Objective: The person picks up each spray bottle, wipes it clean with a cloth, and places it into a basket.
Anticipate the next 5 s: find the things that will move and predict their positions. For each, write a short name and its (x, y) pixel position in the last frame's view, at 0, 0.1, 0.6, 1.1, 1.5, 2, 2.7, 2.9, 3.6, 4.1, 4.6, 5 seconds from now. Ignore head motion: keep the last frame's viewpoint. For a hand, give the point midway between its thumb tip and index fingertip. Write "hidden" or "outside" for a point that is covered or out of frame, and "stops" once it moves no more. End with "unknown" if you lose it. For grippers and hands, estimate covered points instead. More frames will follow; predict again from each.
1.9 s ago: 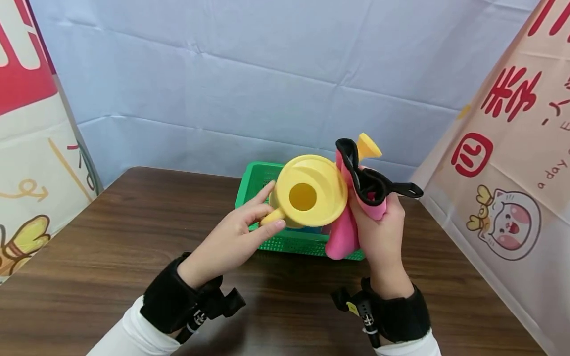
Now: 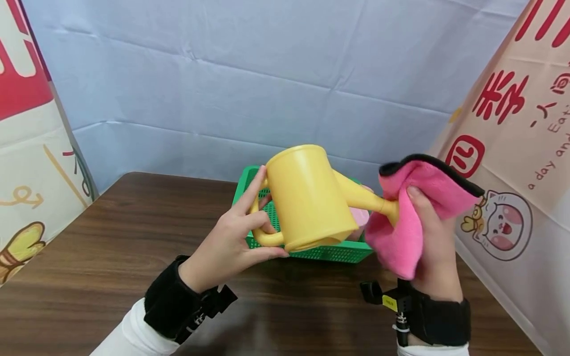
yellow watering can: (311, 198) (306, 194) (295, 195) (312, 212) (296, 181) (318, 225) (288, 211) (312, 226) (343, 275) (341, 289) (348, 312) (332, 266)
pink cloth with black trim: (417, 210) (399, 206) (335, 213) (358, 208) (310, 229) (361, 210) (321, 215) (356, 214) (375, 221) (372, 243) (372, 256) (387, 244)
left hand: (282, 249) (283, 248) (287, 247) (290, 254) (294, 225) (295, 264) (296, 247) (296, 261) (333, 298) (334, 306) (339, 347) (316, 286)
right hand: (412, 184) (396, 184) (327, 205) (352, 193) (285, 228) (351, 190) (317, 206) (347, 191) (370, 200) (357, 232) (363, 254) (380, 233)

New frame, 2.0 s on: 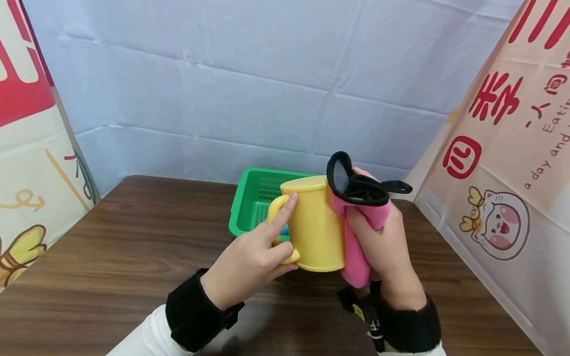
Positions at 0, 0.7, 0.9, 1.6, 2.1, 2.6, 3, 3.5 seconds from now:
yellow watering can: (316, 224) (287, 211) (311, 226) (341, 273) (339, 288) (347, 310) (331, 265) (273, 173)
pink cloth with black trim: (358, 210) (319, 215) (353, 214) (373, 220) (369, 241) (370, 254) (384, 242) (396, 239)
left hand: (294, 263) (295, 246) (295, 261) (332, 296) (333, 304) (338, 344) (315, 285) (260, 181)
right hand: (348, 190) (315, 206) (345, 191) (367, 200) (355, 231) (361, 252) (377, 231) (396, 223)

